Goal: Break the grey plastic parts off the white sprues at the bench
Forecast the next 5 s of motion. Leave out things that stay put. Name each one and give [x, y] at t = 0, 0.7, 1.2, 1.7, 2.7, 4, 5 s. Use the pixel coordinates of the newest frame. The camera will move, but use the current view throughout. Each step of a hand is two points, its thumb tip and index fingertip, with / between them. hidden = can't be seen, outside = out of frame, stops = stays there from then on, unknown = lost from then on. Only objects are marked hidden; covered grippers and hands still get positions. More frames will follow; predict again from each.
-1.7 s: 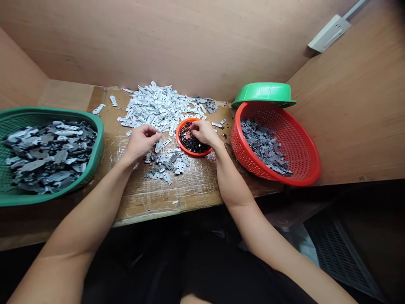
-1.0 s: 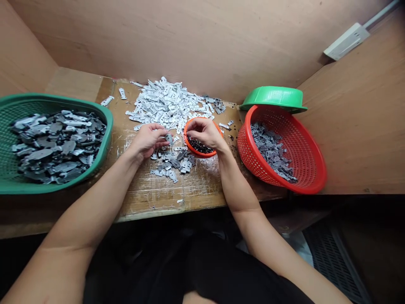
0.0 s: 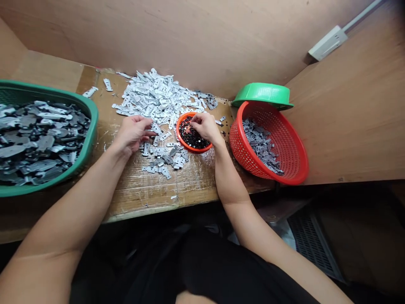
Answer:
grey flat plate with holes: [154, 129] [163, 135] [166, 137] [166, 137] [162, 131] stops
left hand: [157, 124]/[150, 123] [163, 129]/[157, 129] [167, 130]/[160, 129] [165, 131]/[158, 129] [161, 128]/[156, 128] [162, 129]/[156, 129] [166, 130]/[158, 131]
right hand: [191, 124]/[190, 126] [178, 129]/[182, 124] [157, 131]/[169, 127] [163, 129]/[169, 128] [166, 132]/[168, 135] [164, 133]/[164, 136] [168, 132]/[168, 137]

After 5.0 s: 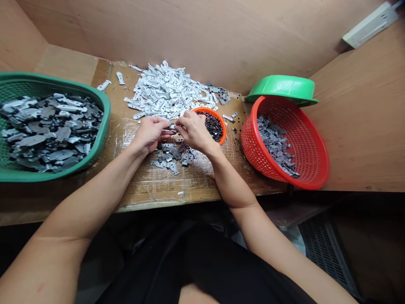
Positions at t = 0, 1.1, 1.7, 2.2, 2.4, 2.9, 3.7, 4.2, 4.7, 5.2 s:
grey flat plate with holes: [172, 127] [168, 126] [168, 125] [171, 125] [169, 121] [170, 123] [171, 122] [175, 119] [174, 123] [171, 121]
left hand: [175, 123]/[167, 125] [171, 122]/[165, 124] [168, 123]/[162, 122] [172, 124]/[161, 122] [167, 119]/[158, 117] [170, 120]/[159, 117] [171, 123]/[169, 119] [179, 124]/[174, 117] [182, 125]/[172, 129] [173, 125]/[172, 120]
right hand: [177, 126]/[177, 131] [171, 127]/[171, 130] [170, 127]/[169, 130] [174, 120]/[174, 125] [172, 118]/[177, 125] [164, 120]/[175, 129] [160, 120]/[174, 128] [171, 117]/[182, 129] [171, 125]/[174, 124] [167, 122]/[175, 127]

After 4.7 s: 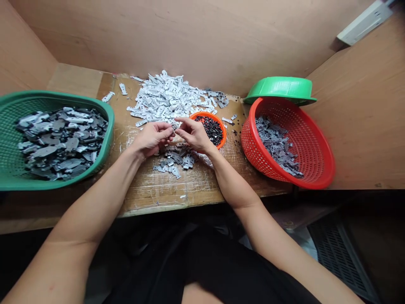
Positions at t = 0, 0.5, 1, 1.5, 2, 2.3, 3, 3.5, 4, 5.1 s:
grey flat plate with holes: [175, 128] [171, 127] [172, 126] [175, 130] [178, 131] [93, 103] hidden hidden hidden hidden
grey flat plate with holes: hidden hidden hidden hidden hidden hidden hidden [180, 147] [169, 131] [169, 134]
left hand: [182, 131]/[172, 134] [174, 130]/[172, 126] [175, 129]/[171, 130] [181, 133]/[175, 136] [185, 136]/[179, 140] [134, 103]/[134, 99] [171, 140]/[164, 139] [185, 150]/[182, 147] [176, 129]/[171, 131] [171, 129]/[165, 127]
right hand: [172, 131]/[174, 129] [168, 128]/[175, 132] [167, 128]/[176, 131] [171, 129]/[182, 137] [178, 119]/[184, 133] [197, 118]/[199, 128] [205, 130]/[201, 132] [203, 132]/[199, 133] [203, 127]/[198, 129] [182, 128]/[187, 131]

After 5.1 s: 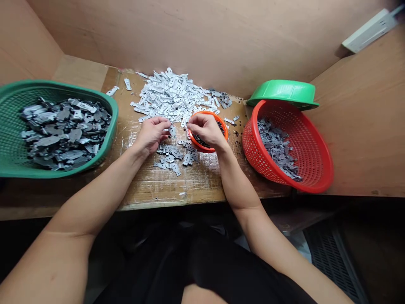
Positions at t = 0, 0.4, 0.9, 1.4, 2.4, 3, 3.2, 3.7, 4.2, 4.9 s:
grey flat plate with holes: [171, 131] [173, 127] [167, 125] [155, 116] [176, 132] [178, 135] [177, 136] [179, 134] [168, 127] [164, 126]
left hand: [173, 126]/[168, 123] [171, 123]/[165, 122] [167, 120]/[160, 119] [161, 110]/[150, 112] [178, 127]/[169, 127] [179, 130]/[172, 130] [181, 131]/[174, 132] [179, 129]/[173, 129] [170, 122]/[163, 121] [165, 119]/[158, 118]
right hand: [185, 126]/[189, 129] [171, 127]/[181, 131] [186, 122]/[189, 127] [196, 131]/[195, 134] [179, 127]/[179, 132] [175, 129]/[176, 133] [177, 128]/[180, 134] [175, 128]/[179, 133] [190, 129]/[188, 131] [196, 131]/[192, 134]

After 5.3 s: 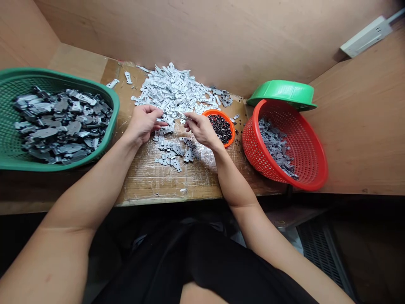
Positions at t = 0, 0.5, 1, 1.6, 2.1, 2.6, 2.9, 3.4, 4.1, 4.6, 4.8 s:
grey flat plate with holes: [166, 120] [169, 125] [169, 125] [172, 124] [175, 123] [175, 122] [176, 125] stops
white flat plate: [183, 117] [173, 122] [173, 122] [173, 122] [175, 122] stops
left hand: [167, 115]/[160, 114] [172, 118]/[164, 116] [172, 118]/[166, 117] [175, 118]/[167, 117] [176, 122]/[172, 118] [178, 122]/[171, 118] [178, 124]/[172, 121] [178, 121]/[171, 118] [177, 124]/[173, 120] [178, 128]/[174, 129] [177, 127]/[174, 131]
right hand: [183, 120]/[180, 118] [170, 119]/[183, 118] [171, 120]/[183, 120] [169, 120]/[179, 129] [168, 122]/[178, 127] [172, 116]/[180, 122] [172, 118]/[181, 124] [170, 123]/[178, 119] [172, 123]/[178, 119] [169, 122]/[180, 126] [171, 120]/[181, 127]

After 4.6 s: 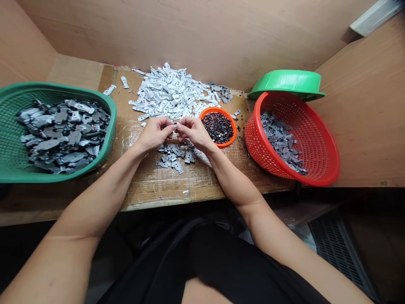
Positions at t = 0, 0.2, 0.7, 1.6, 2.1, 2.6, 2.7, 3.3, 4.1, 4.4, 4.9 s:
left hand: [176, 129]/[173, 131] [176, 129]/[173, 132] [177, 128]/[173, 133] [180, 122]/[174, 130] [178, 130]/[175, 133] [180, 133]/[176, 137] [181, 133]/[179, 135] [186, 127]/[180, 131] [151, 107]/[149, 120] unknown
right hand: [167, 125]/[179, 127] [168, 122]/[179, 128] [171, 119]/[178, 127] [172, 122]/[177, 123] [179, 129]/[182, 130] [182, 131]/[187, 135] [180, 132]/[186, 135] [169, 123]/[167, 124] [167, 102]/[167, 108] [212, 122]/[211, 122] [212, 123]/[207, 124]

